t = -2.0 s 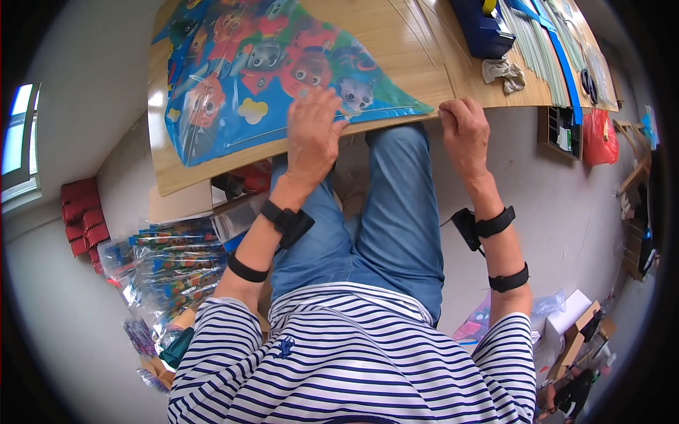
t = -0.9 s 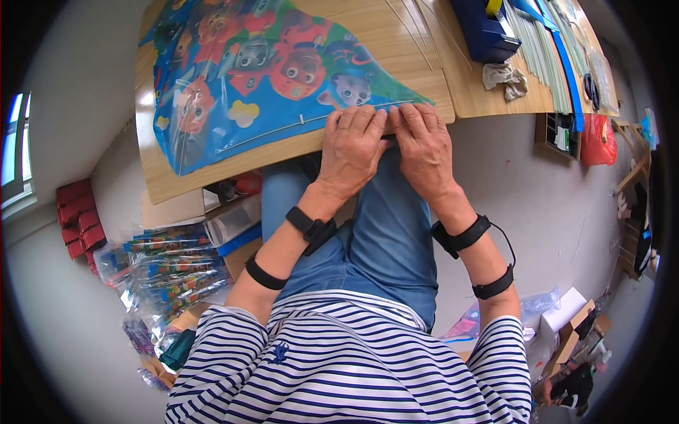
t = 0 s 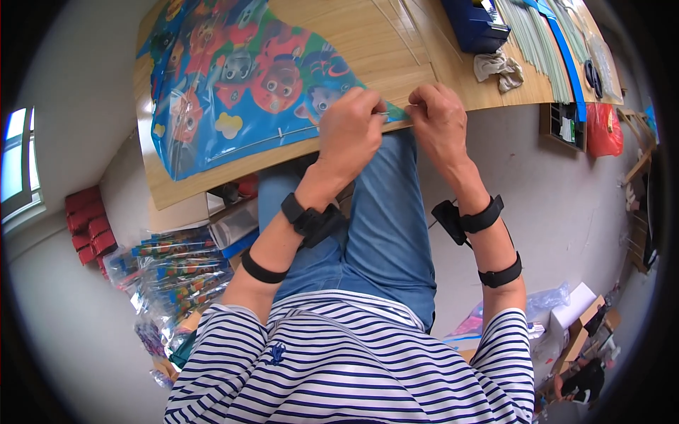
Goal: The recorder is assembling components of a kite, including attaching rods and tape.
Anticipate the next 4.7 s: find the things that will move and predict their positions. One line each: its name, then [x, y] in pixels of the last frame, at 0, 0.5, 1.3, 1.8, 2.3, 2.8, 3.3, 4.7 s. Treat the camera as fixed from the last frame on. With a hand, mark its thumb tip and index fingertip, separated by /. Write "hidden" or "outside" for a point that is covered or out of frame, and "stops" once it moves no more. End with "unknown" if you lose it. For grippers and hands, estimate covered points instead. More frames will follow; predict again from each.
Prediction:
left hand: [379, 115]/[377, 110] [385, 107]/[380, 103] [386, 107]/[379, 102] [381, 102]/[376, 100] [374, 95]/[373, 88] [389, 94]/[377, 86] [378, 99]/[373, 91] [379, 96]/[370, 87]
right hand: [415, 106]/[418, 105] [411, 106]/[411, 105] [411, 105]/[410, 103] stops

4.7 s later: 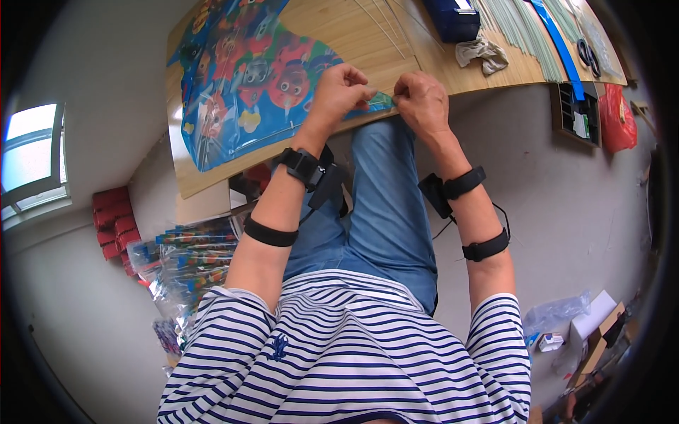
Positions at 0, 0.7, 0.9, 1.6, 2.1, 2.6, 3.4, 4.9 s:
left hand: [373, 90]/[366, 83] [384, 97]/[378, 90] [380, 99]/[378, 91] [387, 101]/[382, 91] [388, 100]/[386, 90] [386, 99]/[383, 91] [388, 100]/[385, 92] [354, 154]/[341, 109]
right hand: [403, 95]/[401, 94] [402, 95]/[404, 92] [394, 99]/[397, 96] [404, 100]/[399, 97] [403, 102]/[398, 99] [405, 99]/[399, 96] [405, 100]/[398, 96] [380, 121]/[376, 100]

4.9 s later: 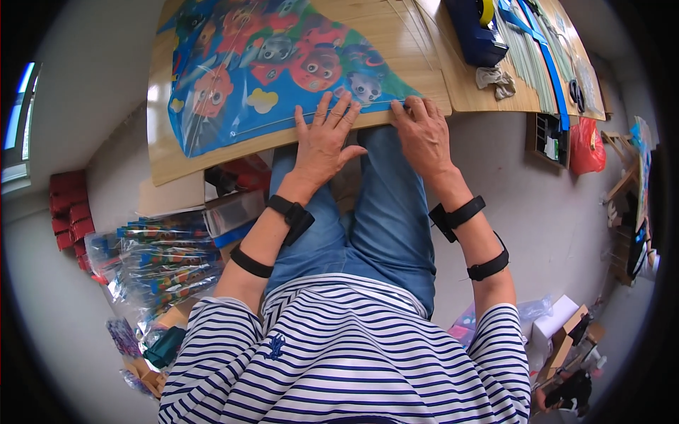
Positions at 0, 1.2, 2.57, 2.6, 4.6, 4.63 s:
left hand: [362, 153]/[359, 105] [363, 153]/[358, 107] [397, 127]/[405, 92] [398, 126]/[405, 91] [294, 169]/[281, 148] [294, 169]/[281, 147]
right hand: [398, 124]/[398, 103] [415, 120]/[414, 107] [428, 119]/[427, 104] [429, 115]/[429, 101] [503, 33]/[504, 36] [503, 36]/[504, 38]

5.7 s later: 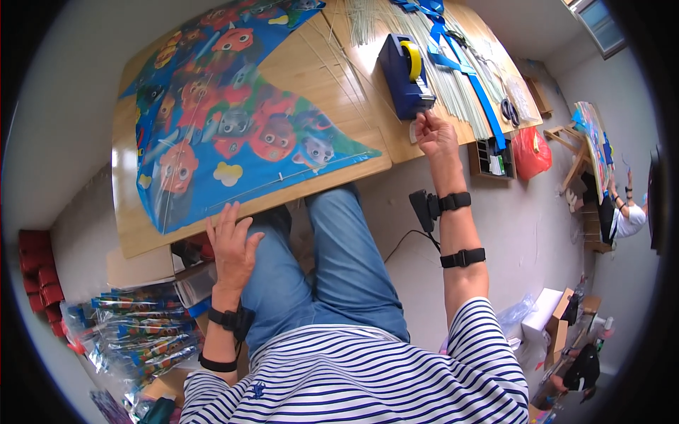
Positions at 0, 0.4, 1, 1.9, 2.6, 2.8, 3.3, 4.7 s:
left hand: [260, 237]/[249, 223] [292, 237]/[282, 223] [320, 223]/[304, 213] [322, 218]/[305, 198] [320, 216]/[308, 198] [315, 218]/[303, 201] [311, 221]/[299, 197] [319, 216]/[306, 190]
right hand: [427, 109]/[425, 112] [362, 139]/[364, 138] [299, 161]/[300, 163] [296, 163]/[295, 158] [300, 145]/[309, 141] [373, 106]/[383, 105] [430, 87]/[432, 91] [418, 121]/[419, 122]

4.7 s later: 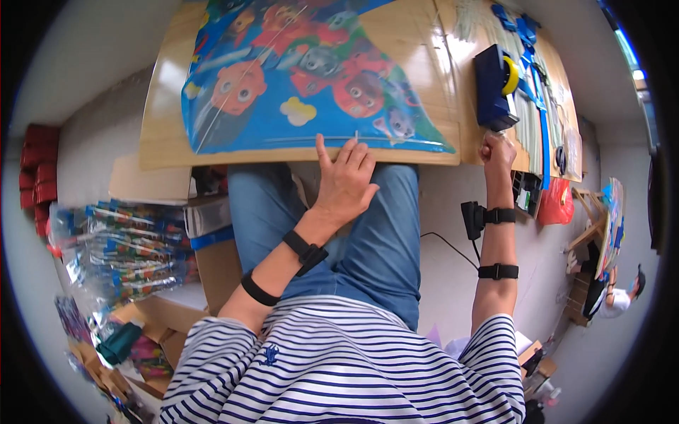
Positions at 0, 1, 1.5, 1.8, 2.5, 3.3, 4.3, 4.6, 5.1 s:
blue cartoon-printed kite sheet: [310, 79] [310, 79] [310, 79] [310, 79] [302, 82] [248, 57] [284, 84] [279, 77] [278, 76]
left hand: [373, 187]/[371, 157] [362, 192]/[354, 171] [367, 191]/[358, 167] [366, 188]/[359, 164] [273, 209]/[265, 194] [119, 144]/[116, 135] [221, 42]/[216, 22] [362, 118]/[365, 84] [383, 115]/[385, 80]
right hand: [486, 131]/[486, 133] [358, 129]/[357, 130] [353, 104]/[356, 88] [358, 134]/[370, 128] [371, 154]/[365, 145] outside [421, 89]/[423, 81] [409, 141]/[422, 107] [406, 167]/[425, 132]

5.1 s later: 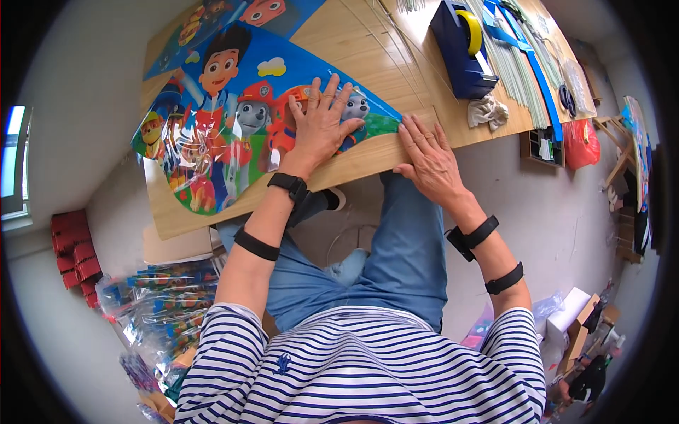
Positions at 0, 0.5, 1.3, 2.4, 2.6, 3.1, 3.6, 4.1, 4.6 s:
left hand: [359, 122]/[349, 86] [293, 118]/[268, 89] [380, 151]/[380, 134] [381, 119]/[371, 110] [382, 120]/[371, 111] stops
right hand: [396, 169]/[405, 126] [413, 151]/[417, 128] [415, 143]/[420, 141] [395, 138]/[403, 137] stops

